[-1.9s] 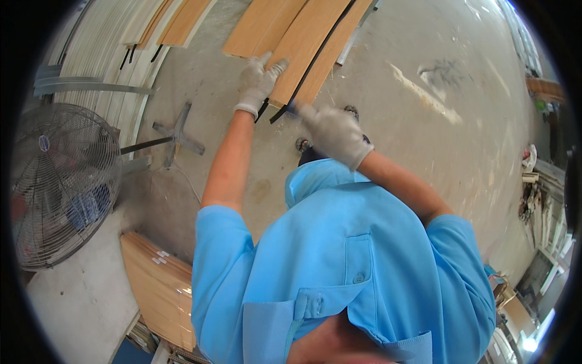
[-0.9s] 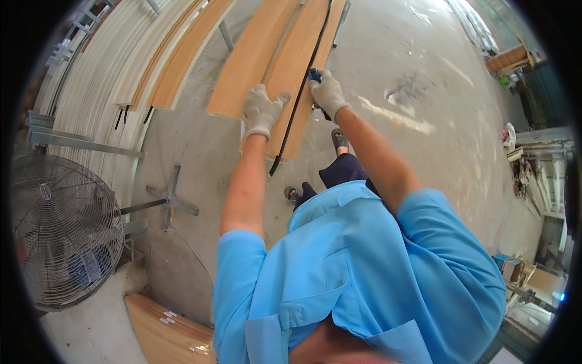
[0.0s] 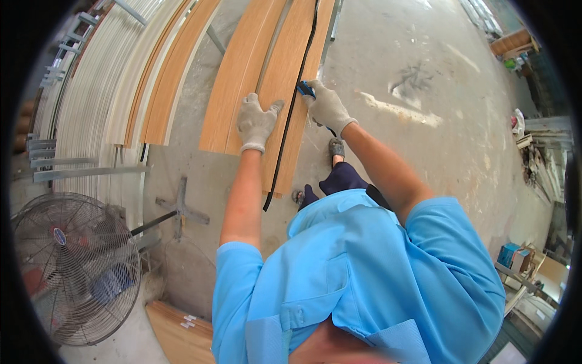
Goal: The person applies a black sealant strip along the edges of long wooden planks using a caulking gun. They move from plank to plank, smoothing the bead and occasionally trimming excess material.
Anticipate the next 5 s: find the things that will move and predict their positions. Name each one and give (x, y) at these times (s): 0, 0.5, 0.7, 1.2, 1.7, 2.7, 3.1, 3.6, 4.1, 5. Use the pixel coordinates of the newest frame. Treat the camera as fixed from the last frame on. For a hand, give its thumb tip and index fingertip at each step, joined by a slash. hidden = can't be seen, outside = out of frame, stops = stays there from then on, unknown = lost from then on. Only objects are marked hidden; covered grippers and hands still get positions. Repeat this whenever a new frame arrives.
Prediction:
blue and black hand tool: (308, 91) (317, 46) (320, 33) (318, 63) (317, 60) (326, 15) (324, 19) (320, 11) stops
long black rubber seal strip: (311, 38) (311, 38) (311, 38) (311, 38) (315, 14) (319, 5) (321, 0) outside outside outside
left hand: (283, 102)/(254, 98) (280, 107)/(254, 103) (281, 109)/(256, 107) (322, 14)/(303, 9) (327, 0)/outside (332, 0)/outside (333, 1)/outside outside outside outside
right hand: (307, 96)/(309, 86) (313, 48)/(316, 47) (317, 35)/(320, 35) (322, 68)/(322, 57) (321, 70)/(321, 53) (330, 21)/(329, 10) (329, 21)/(328, 12) stops

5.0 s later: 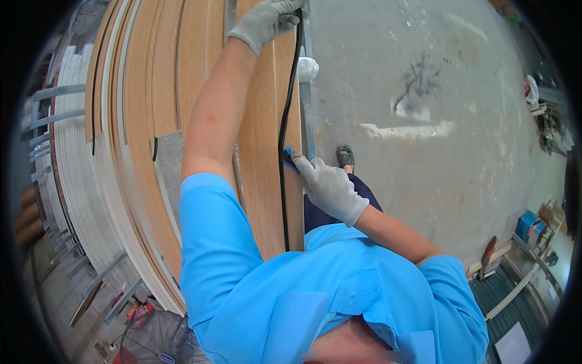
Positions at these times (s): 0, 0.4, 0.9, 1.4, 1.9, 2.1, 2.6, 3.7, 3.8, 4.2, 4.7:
blue and black hand tool: (291, 160) (294, 165) (301, 140) (300, 141) (300, 143) (299, 144) (297, 135) (296, 43) (296, 46) (288, 42) (285, 57)
long black rubber seal strip: (286, 109) (288, 104) (295, 114) (293, 115) (291, 120) (290, 118) (291, 120) (295, 101) (295, 99) (279, 62) (276, 58)
left hand: (299, 5)/(300, 7) (294, 16)/(292, 11) (299, 12)/(297, 7) (296, 9)/outside (312, 15)/(317, 8) (306, 10)/(314, 3) (297, 11)/(305, 10) (294, 9)/(302, 8) (294, 9)/(301, 8) outside outside
right hand: (308, 176)/(295, 150) (311, 182)/(298, 156) (319, 163)/(302, 129) (316, 166)/(303, 130) (315, 167)/(301, 130) (315, 168)/(301, 130) (315, 156)/(300, 118) (309, 66)/(302, 41) (306, 64)/(299, 41) (300, 56)/(294, 33) (295, 67)/(281, 42)

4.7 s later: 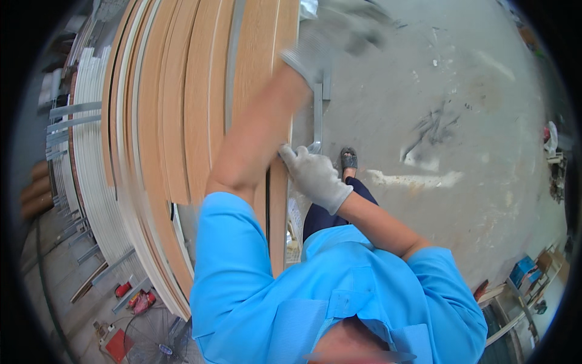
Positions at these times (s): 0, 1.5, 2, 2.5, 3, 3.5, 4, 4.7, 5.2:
blue and black hand tool: (285, 155) (298, 77) (296, 36) (289, 41) (285, 48) (286, 53) (291, 55) (296, 52) (297, 44)
long black rubber seal strip: (268, 187) (296, 131) (291, 110) (280, 70) (278, 41) (276, 67) (284, 63) (292, 77) (294, 76)
left hand: (367, 61)/(378, 56) (298, 2)/(300, 1) (296, 6)/(297, 3) outside outside outside outside outside outside
right hand: (293, 164)/(282, 138) (308, 95)/(302, 69) (302, 53)/(300, 33) (304, 53)/(296, 33) (304, 61)/(289, 42) (307, 67)/(291, 44) (309, 70)/(295, 46) (312, 70)/(299, 41) (313, 62)/(300, 34)

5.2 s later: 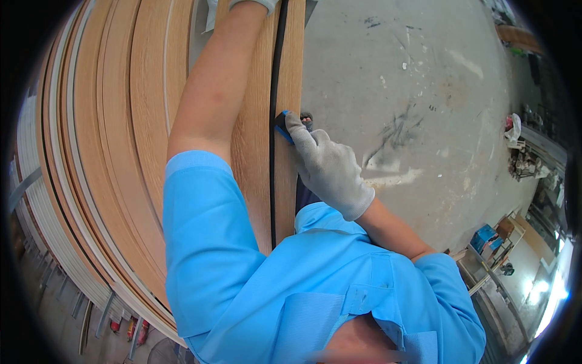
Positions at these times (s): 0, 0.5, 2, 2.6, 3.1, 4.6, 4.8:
blue and black hand tool: (285, 127) (290, 20) (277, 29) (276, 32) stops
long black rubber seal strip: (272, 146) (273, 142) outside (268, 28) (263, 48) (272, 14) (265, 33)
right hand: (305, 154)/(290, 116) (294, 40)/(294, 13) (298, 50)/(285, 18) (297, 48)/(283, 22) (300, 49)/(287, 21) (293, 54)/(285, 26) (295, 50)/(284, 23)

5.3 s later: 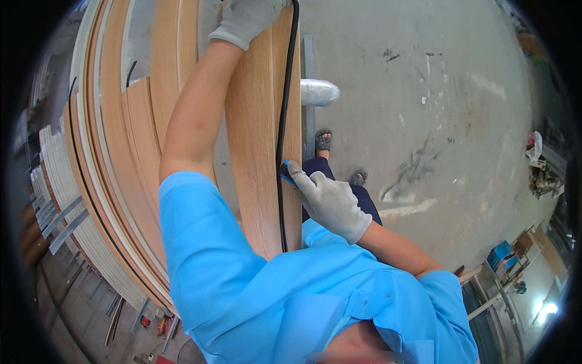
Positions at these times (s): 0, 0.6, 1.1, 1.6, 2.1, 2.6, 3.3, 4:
blue and black hand tool: (289, 174) (296, 165) (294, 146) (293, 53) (299, 110) (297, 83) (295, 119) (298, 54)
long black rubber seal strip: (278, 164) (287, 167) (287, 158) (289, 144) (290, 131) (287, 116) (285, 124) (292, 140)
right hand: (305, 189)/(291, 163) (311, 186)/(298, 155) (311, 169)/(296, 134) (302, 72)/(301, 51) (315, 132)/(302, 97) (307, 103)/(304, 78) (318, 147)/(299, 108) (305, 72)/(301, 45)

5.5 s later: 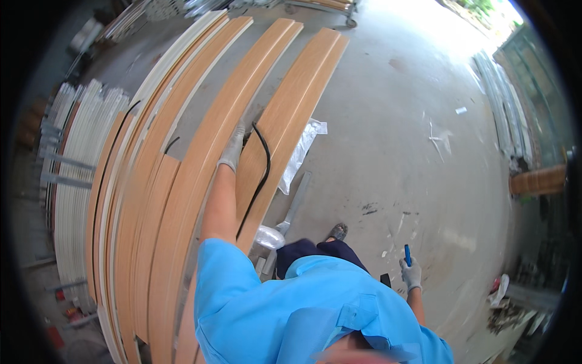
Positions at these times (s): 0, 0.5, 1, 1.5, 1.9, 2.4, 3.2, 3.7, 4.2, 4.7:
blue and black hand tool: (408, 258) (364, 102) (279, 75) (305, 25) (286, 52) outside (351, 11) (314, 47) (317, 63) (316, 72)
long black rubber seal strip: (257, 191) (258, 152) (271, 110) (288, 78) (297, 105) (286, 67) (282, 141) (286, 140) (279, 154) (277, 155)
left hand: (243, 119)/(253, 129) (263, 95)/(262, 89) (286, 89)/(286, 87) (286, 91)/(284, 91) (299, 108)/(294, 108) (280, 32)/(271, 34) (320, 74)/(301, 61) (302, 102)/(291, 97) (315, 93)/(307, 91) (314, 96)/(310, 96)
right hand: (400, 261)/(403, 262) (359, 108)/(357, 111) (270, 73)/(274, 84) (302, 27)/(308, 35) (274, 46)/(274, 52) (300, 8)/(291, 14) (340, 17)/(343, 18) (321, 55)/(310, 48) (331, 68)/(322, 69) (326, 77)/(322, 77)

